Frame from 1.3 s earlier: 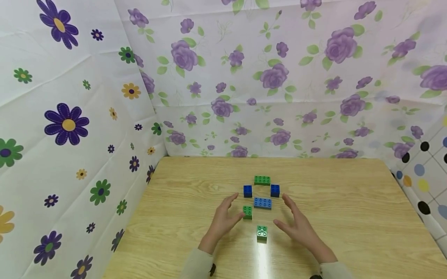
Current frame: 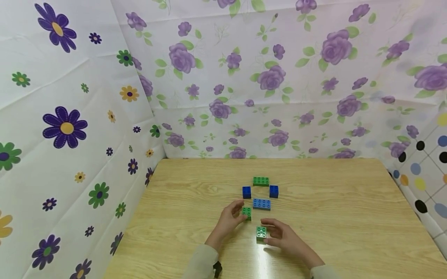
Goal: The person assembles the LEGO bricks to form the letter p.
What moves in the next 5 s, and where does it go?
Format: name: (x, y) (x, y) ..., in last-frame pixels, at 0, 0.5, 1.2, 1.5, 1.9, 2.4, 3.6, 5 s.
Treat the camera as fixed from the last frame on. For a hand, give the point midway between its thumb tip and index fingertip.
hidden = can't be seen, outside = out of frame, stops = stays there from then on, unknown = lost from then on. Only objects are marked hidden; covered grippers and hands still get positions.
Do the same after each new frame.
small green square brick: (261, 234) (261, 234) (262, 234) (262, 232) (264, 224) (262, 219) stops
small green square brick: (247, 213) (247, 213) (246, 213) (246, 213) (246, 214) (246, 214) (246, 211) (259, 212)
left hand: (243, 206) (243, 208) (242, 209) (242, 209) (243, 209) (242, 210) (242, 207) (254, 208)
right hand: (259, 226) (259, 228) (260, 228) (261, 226) (262, 219) (260, 214) stops

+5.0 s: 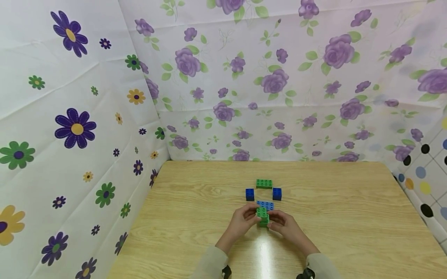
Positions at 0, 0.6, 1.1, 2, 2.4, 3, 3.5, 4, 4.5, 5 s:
right hand: (263, 216) (263, 215) (263, 215) (265, 215) (270, 204) (267, 202) (266, 203) (266, 204) (269, 202) (272, 200)

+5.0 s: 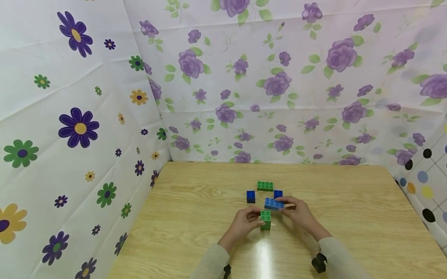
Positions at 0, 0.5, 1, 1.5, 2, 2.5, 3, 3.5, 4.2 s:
long light blue brick: (274, 204) (273, 205) (272, 212) stops
right hand: (273, 203) (272, 204) (270, 210) (270, 213) stops

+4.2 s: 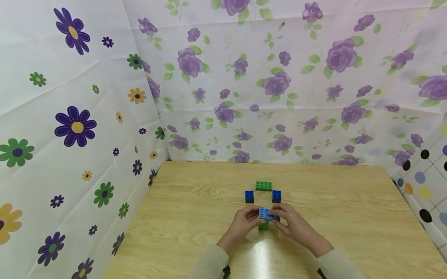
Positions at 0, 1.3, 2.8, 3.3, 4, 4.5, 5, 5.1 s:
dark blue square brick: (249, 197) (249, 197) (249, 197) (251, 195) (257, 192) (265, 194) (268, 197) (268, 198)
right hand: (267, 215) (263, 191) (247, 193) (249, 191) (255, 189) (263, 191) (267, 194) (266, 195)

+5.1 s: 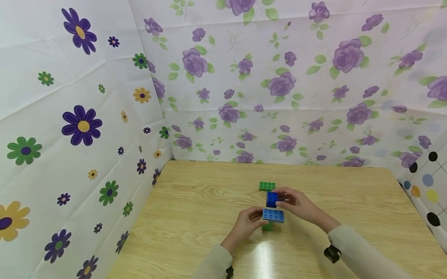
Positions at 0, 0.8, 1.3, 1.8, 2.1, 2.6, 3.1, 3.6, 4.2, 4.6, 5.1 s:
dark blue square brick: (272, 198) (269, 208) stops
right hand: (270, 195) (268, 204) (267, 206) (266, 205) (267, 206) (266, 205) (265, 205) (266, 206) (282, 190) (282, 189) (277, 192)

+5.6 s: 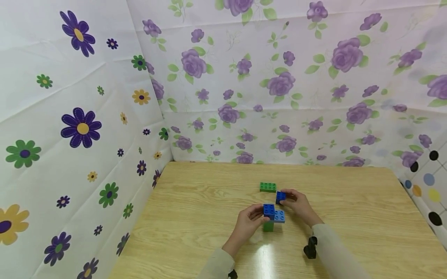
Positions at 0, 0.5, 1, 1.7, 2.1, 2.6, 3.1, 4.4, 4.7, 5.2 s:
dark blue square brick: (281, 198) (282, 196) (285, 197) (286, 205) (286, 210) stops
right hand: (277, 193) (278, 192) (281, 193) (283, 201) (282, 206) (282, 207) (282, 207) (280, 185) (276, 180) (269, 178)

